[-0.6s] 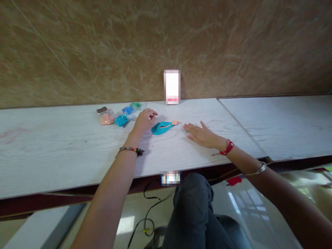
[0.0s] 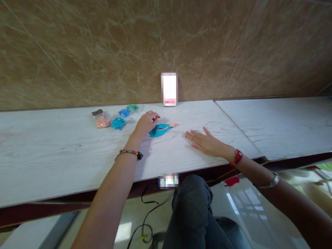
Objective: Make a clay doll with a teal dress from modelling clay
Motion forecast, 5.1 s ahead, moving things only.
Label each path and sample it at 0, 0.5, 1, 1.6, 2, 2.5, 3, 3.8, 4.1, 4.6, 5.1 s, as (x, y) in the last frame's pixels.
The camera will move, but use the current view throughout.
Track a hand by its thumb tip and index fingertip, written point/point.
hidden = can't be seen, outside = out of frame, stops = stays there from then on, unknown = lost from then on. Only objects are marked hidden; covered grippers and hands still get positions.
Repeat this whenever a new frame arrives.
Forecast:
right hand: (190, 143)/(182, 135) (187, 143)/(179, 136) (199, 135)/(192, 131) (188, 143)/(181, 138) (188, 145)/(180, 138) (187, 143)/(180, 136) (192, 139)/(186, 132) (196, 133)/(190, 126) (194, 137)/(189, 129) (194, 137)/(187, 129) (195, 134)/(189, 126)

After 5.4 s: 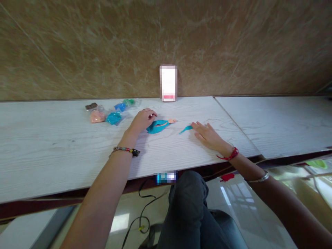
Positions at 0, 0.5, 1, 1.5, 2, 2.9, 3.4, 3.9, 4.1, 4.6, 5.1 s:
right hand: (196, 132)/(190, 123) (195, 128)/(189, 121) (196, 134)/(188, 127) (196, 134)/(189, 126) (197, 132)/(192, 121) (196, 129)/(190, 122) (196, 129)/(189, 121) (193, 131)/(185, 125) (193, 129)/(185, 122) (192, 132)/(183, 125) (192, 131)/(183, 125)

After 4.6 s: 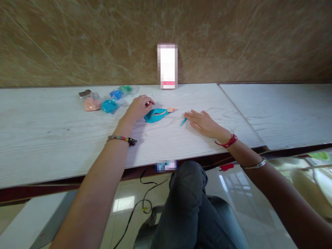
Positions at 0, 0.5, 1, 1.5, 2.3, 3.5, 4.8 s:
right hand: (191, 123)/(183, 116) (192, 122)/(183, 115) (196, 121)/(188, 113) (195, 121)/(187, 114) (190, 125)/(180, 118) (188, 133)/(181, 131) (188, 131)/(181, 128)

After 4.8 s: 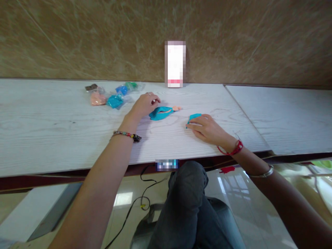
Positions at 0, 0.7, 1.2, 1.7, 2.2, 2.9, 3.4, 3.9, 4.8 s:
right hand: (193, 130)/(186, 127) (195, 127)/(188, 125) (196, 125)/(187, 126) (198, 125)/(186, 121) (198, 125)/(186, 122) (198, 125)/(186, 123) (199, 125)/(186, 117) (201, 123)/(188, 117) (201, 120)/(189, 114)

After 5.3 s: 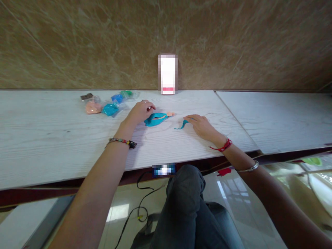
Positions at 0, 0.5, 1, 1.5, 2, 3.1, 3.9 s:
tapered teal clay strip: (184, 122) (185, 122) (185, 122) (186, 121) (185, 122) (186, 119) (172, 101)
left hand: (152, 109)/(155, 111) (152, 109)/(155, 111) (174, 119)/(174, 118) (184, 131)/(176, 131) (183, 130)/(178, 130) (178, 124)/(178, 126) (160, 98)/(166, 104)
right hand: (194, 124)/(182, 120) (196, 124)/(186, 116) (197, 124)/(189, 118) (196, 122)/(188, 115) (193, 123)/(186, 118) (190, 123)/(183, 116) (170, 98)/(169, 93)

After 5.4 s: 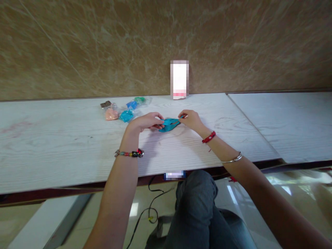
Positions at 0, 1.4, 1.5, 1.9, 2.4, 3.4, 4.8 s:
left hand: (165, 124)/(164, 121) (165, 123)/(160, 123) (165, 123)/(160, 123) (157, 120)/(154, 122) (158, 114)/(157, 116) (175, 123)/(177, 123) (174, 122)/(177, 122)
right hand: (180, 120)/(177, 119) (180, 118)/(177, 119) (180, 118)/(177, 120) (181, 119)/(176, 119) (186, 116)/(179, 115) (181, 119)/(179, 120) (180, 118)/(179, 120)

